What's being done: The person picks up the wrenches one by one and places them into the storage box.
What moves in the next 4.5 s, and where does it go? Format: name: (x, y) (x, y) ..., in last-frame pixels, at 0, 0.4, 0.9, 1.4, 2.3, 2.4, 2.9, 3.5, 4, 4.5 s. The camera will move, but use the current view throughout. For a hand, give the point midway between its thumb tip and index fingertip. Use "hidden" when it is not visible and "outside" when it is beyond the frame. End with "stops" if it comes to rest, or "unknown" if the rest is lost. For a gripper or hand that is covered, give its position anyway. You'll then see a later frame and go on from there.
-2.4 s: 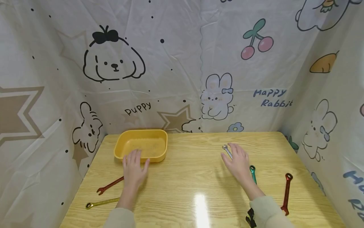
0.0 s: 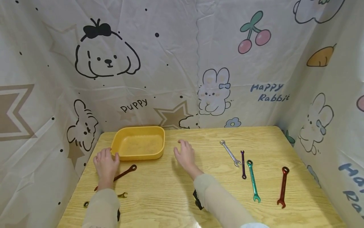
yellow plastic storage box: (138, 143) (138, 143) (138, 143) (138, 143) (139, 143) (139, 143) (139, 143) (142, 144) (146, 144) (151, 144)
left hand: (115, 151) (115, 150) (113, 149) (114, 149) (115, 149) (115, 149) (115, 149) (118, 149) (122, 148) (127, 148)
right hand: (176, 144) (172, 143) (167, 143) (164, 144) (164, 145) (164, 145) (164, 145) (167, 146) (170, 146) (175, 147)

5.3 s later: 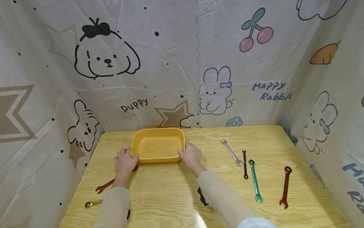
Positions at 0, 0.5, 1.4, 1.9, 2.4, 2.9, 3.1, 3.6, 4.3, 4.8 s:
yellow plastic storage box: (158, 145) (161, 146) (168, 148) (172, 150) (175, 152) (178, 154) (180, 154) (183, 156) (187, 159) (190, 162)
left hand: (135, 150) (138, 151) (145, 154) (147, 155) (151, 158) (154, 159) (155, 160) (158, 163) (161, 167) (164, 169)
right hand: (183, 148) (186, 150) (192, 150) (196, 151) (200, 153) (203, 156) (205, 157) (208, 160) (213, 163) (216, 166)

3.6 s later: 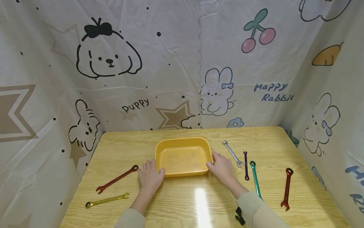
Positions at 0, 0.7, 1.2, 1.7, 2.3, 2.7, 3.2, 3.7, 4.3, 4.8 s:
yellow plastic storage box: (184, 157) (188, 160) (191, 162) (192, 164) (193, 166) (195, 168) (196, 170) stops
left hand: (158, 164) (162, 168) (165, 170) (166, 171) (167, 174) (168, 176) (170, 179) (170, 181) (168, 176) (169, 173)
right hand: (209, 160) (214, 164) (217, 167) (218, 169) (221, 171) (223, 174) (224, 176) (225, 176) (225, 175) (223, 168)

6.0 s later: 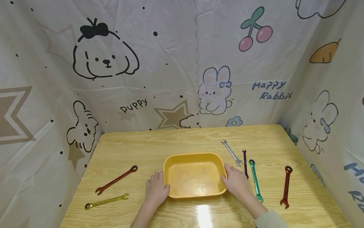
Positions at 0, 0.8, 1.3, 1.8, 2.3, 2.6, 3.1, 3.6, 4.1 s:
left hand: (166, 177) (166, 178) (166, 178) (166, 178) (166, 176) (162, 176) (147, 181) (139, 185) (133, 191)

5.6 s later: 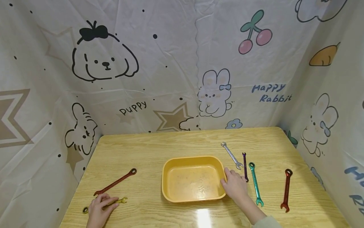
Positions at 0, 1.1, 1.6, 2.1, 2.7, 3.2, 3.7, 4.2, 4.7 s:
gold wrench: (105, 205) (105, 205) (104, 207) (104, 208) (104, 209) (107, 205) (109, 205) (113, 200) (120, 193)
left hand: (120, 199) (119, 199) (119, 199) (119, 199) (120, 199) (122, 195) (123, 194) (127, 190) (133, 184)

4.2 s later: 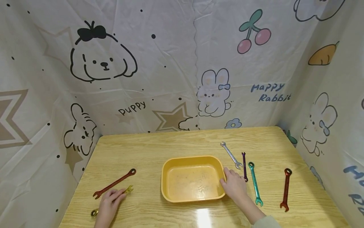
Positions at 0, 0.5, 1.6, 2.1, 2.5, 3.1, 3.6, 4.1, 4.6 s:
gold wrench: (112, 201) (119, 194) (138, 183) (150, 177) (159, 173) (167, 176) (174, 175) (180, 175) (187, 177)
left hand: (127, 191) (132, 184) (151, 175) (163, 171) (171, 169) (180, 171) (187, 172) (193, 172) (199, 174)

